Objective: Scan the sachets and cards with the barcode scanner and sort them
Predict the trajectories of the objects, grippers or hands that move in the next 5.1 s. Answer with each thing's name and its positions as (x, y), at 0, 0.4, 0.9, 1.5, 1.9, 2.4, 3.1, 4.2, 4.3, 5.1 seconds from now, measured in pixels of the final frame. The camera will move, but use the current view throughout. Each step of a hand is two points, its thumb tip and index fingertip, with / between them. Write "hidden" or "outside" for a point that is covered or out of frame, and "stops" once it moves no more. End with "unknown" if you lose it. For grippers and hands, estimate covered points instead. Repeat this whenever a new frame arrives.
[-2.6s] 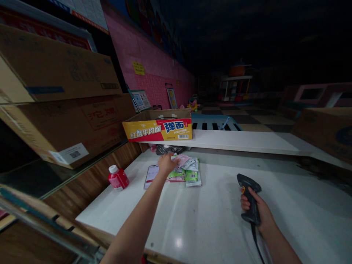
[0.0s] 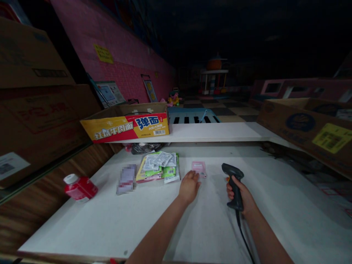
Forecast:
black barcode scanner: (234, 183) (235, 181) (237, 183) (236, 184) (231, 186) (212, 211) (232, 188) (238, 181) stops
pink sachet: (199, 169) (212, 162) stops
silver sachet: (162, 158) (162, 158) (162, 158) (164, 157) (177, 178) (179, 184) (188, 183) (200, 160) (200, 160) (205, 163)
left hand: (199, 183)/(200, 175) (216, 176)/(214, 168) (193, 167)/(193, 163) (164, 165)/(158, 157) (172, 177)/(172, 177) (173, 184)/(174, 184) (181, 183)/(182, 183) (208, 172)/(208, 167) (209, 173)/(209, 166) (204, 170)/(203, 164)
right hand: (231, 176)/(228, 180) (231, 174)/(228, 178) (232, 176)/(229, 179) (231, 178)/(229, 180) (226, 181)/(224, 184) (204, 218)/(208, 218) (227, 183)/(223, 187) (237, 174)/(232, 177) stops

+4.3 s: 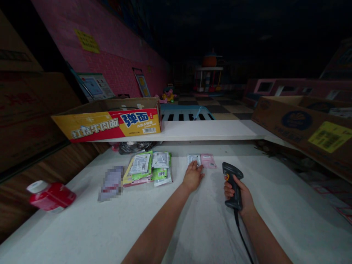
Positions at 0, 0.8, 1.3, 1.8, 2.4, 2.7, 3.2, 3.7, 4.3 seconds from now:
black barcode scanner: (233, 183) (234, 184) (236, 188) (236, 189) (235, 190) (221, 198) (207, 220) (225, 198) (242, 186)
silver sachet: (141, 163) (141, 163) (141, 166) (141, 168) (168, 179) (170, 185) (170, 184) (172, 187) (203, 160)
left hand: (203, 174)/(203, 166) (197, 171)/(197, 165) (142, 169)/(134, 165) (140, 170)/(129, 168) (162, 184)/(161, 180) (165, 188)/(165, 185) (164, 188)/(165, 184) (169, 189)/(167, 190) (206, 164)/(202, 164)
right hand: (232, 176)/(227, 178) (232, 178)/(228, 179) (233, 184)/(230, 183) (234, 186)/(231, 183) (231, 186)/(228, 186) (214, 197)/(213, 197) (198, 235)/(202, 229) (218, 196)/(216, 197) (240, 180)/(236, 181)

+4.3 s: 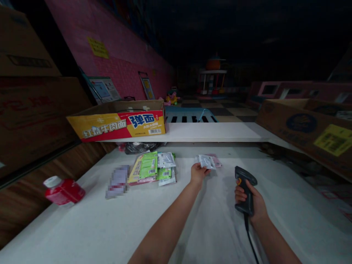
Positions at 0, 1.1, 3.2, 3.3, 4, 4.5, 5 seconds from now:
black barcode scanner: (246, 187) (244, 187) hidden (245, 192) (219, 208) (210, 218) (210, 208)
silver sachet: (166, 160) (166, 160) (162, 163) (163, 163) (177, 184) (177, 184) (179, 187)
left hand: (210, 165)/(206, 165) (204, 171)/(203, 165) (170, 157)/(170, 148) (173, 160)/(175, 153) (171, 184)/(171, 186) (171, 184)/(171, 186) (173, 186)/(174, 189)

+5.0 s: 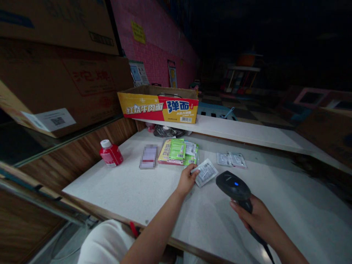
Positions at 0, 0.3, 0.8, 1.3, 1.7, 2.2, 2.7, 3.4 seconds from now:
black barcode scanner: (240, 198) (240, 195) (267, 193) (269, 195) (269, 194) (270, 197) (270, 197) (242, 197)
silver sachet: (205, 172) (205, 172) (214, 169) (224, 156) (225, 157) (225, 159) stops
green sachet: (177, 149) (177, 149) (177, 149) (177, 149) (177, 149) (177, 149) (176, 148) (186, 162)
left hand: (199, 171)/(199, 173) (200, 170)/(199, 173) (210, 167)/(207, 168) (224, 157)/(221, 157) (223, 165)/(221, 159) (193, 152)/(191, 147) (179, 153)/(167, 147) (186, 166)/(184, 166)
right hand: (230, 201)/(233, 204) (229, 200)/(233, 202) (264, 186)/(256, 188) (267, 187)/(260, 187) (267, 186)/(260, 187) (266, 190)/(262, 190) (266, 191)/(262, 190) (233, 197)/(230, 195)

